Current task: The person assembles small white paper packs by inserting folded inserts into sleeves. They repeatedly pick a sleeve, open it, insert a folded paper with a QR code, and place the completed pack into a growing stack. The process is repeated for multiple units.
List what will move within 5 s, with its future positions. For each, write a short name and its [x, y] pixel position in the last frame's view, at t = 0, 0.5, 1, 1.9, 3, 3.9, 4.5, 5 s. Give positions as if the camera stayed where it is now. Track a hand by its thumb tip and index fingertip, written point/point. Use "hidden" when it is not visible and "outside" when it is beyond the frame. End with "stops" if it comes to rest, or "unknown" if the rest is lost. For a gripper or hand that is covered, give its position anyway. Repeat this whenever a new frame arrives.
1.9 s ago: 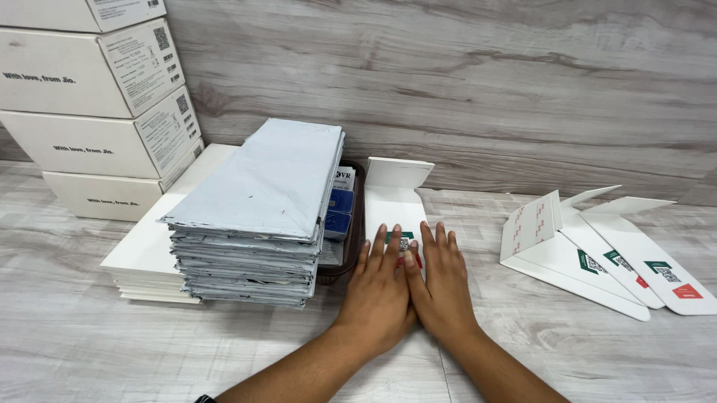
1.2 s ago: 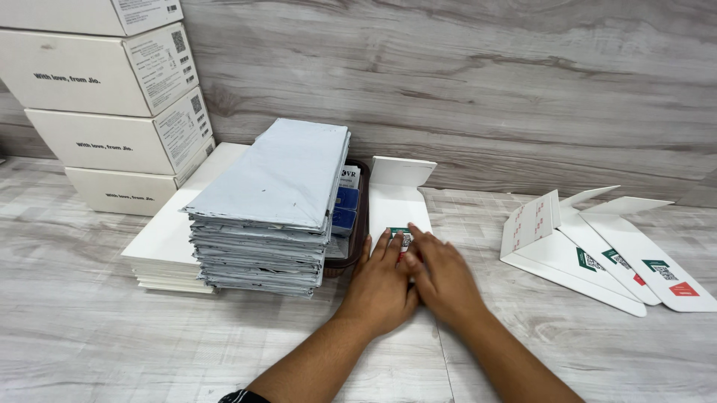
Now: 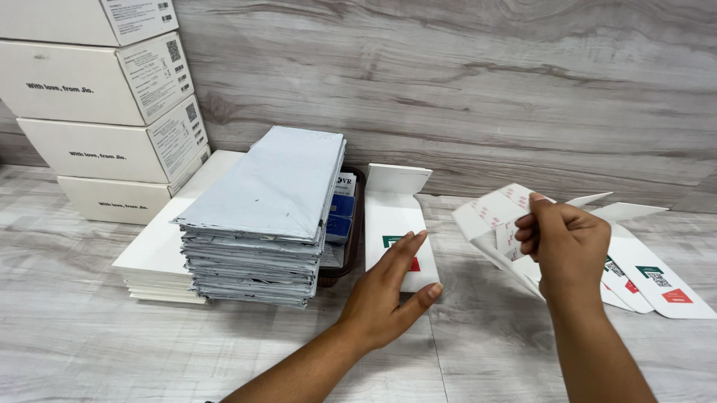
white folded QR code card: [518, 249] [429, 266] [435, 298] [411, 269] [396, 226] [392, 174] stops
white folded QR code card: [512, 242] [512, 242] [512, 242] [512, 242] [512, 242] [548, 253] [540, 227] [419, 252]
left hand: [439, 290]/[419, 235] [401, 264]/[361, 223] [388, 251]/[352, 224] [429, 369]/[421, 283] [407, 299]/[408, 276] [433, 313]/[415, 243] [439, 304]/[408, 237] [439, 293]/[394, 230]
right hand: [536, 198]/[522, 222] [440, 227]/[428, 249] [464, 250]/[481, 267] [433, 252]/[437, 257] [408, 262]/[430, 239] [514, 245]/[571, 221] [548, 215]/[579, 189] [449, 241]/[455, 232]

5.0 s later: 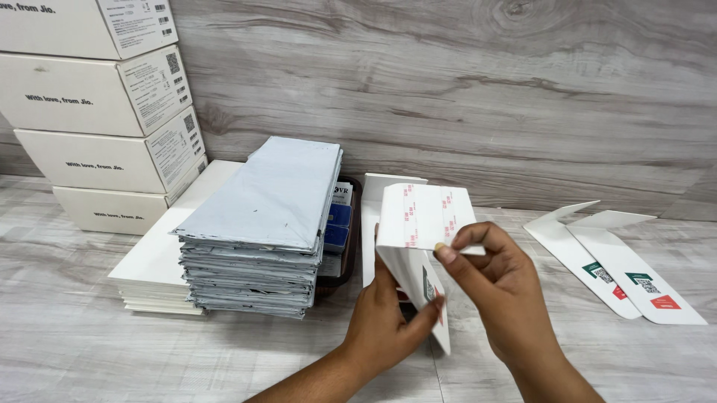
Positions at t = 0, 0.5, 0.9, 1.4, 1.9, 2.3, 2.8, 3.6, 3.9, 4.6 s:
white folded QR code card: [417, 262] [404, 271] [411, 267] [402, 265] [394, 248] [394, 241] stops
white folded QR code card: [578, 257] [578, 257] [578, 257] [578, 257] [578, 257] [578, 257] [578, 257] [506, 264] [488, 273] [488, 273]
white folded QR code card: [624, 265] [624, 265] [624, 265] [624, 265] [624, 265] [624, 265] [624, 265] [562, 277] [535, 281] [536, 300]
left hand: [436, 302]/[392, 239] [387, 254]/[347, 214] [430, 301]/[390, 235] [422, 357]/[406, 282] [408, 327]/[406, 288] [403, 315]/[406, 284] [406, 309]/[405, 278] [407, 309]/[403, 279] [406, 308]/[403, 278] [414, 314]/[400, 279]
right hand: [445, 251]/[451, 241] [467, 234]/[483, 213] [440, 259]/[434, 253] [436, 268]/[431, 258] [423, 279]/[426, 259] [417, 281]/[422, 259] [459, 264]/[475, 239] [490, 305]/[519, 288] [506, 273]/[521, 241] [532, 241]/[546, 235]

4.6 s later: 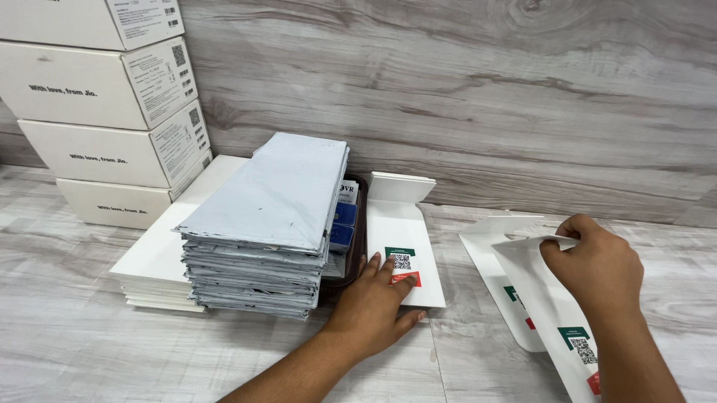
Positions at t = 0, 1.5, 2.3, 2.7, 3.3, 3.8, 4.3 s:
white folded QR code card: [497, 279] [510, 306] [431, 268] [426, 267] [422, 273] [411, 272] [408, 265]
white folded QR code card: [552, 308] [422, 271] [392, 274] [385, 274] hidden hidden hidden
left hand: [424, 317]/[409, 280] [411, 273]/[415, 256] [412, 267]/[407, 242] [401, 264]/[378, 232] [450, 398]/[430, 277] [429, 379]/[417, 284] [422, 371]/[421, 290]
right hand: [548, 246]/[563, 240] [512, 243]/[518, 238] [503, 236]/[529, 206] [452, 273]/[450, 257] [450, 277]/[439, 267] [436, 274]/[434, 264] [441, 271]/[440, 263]

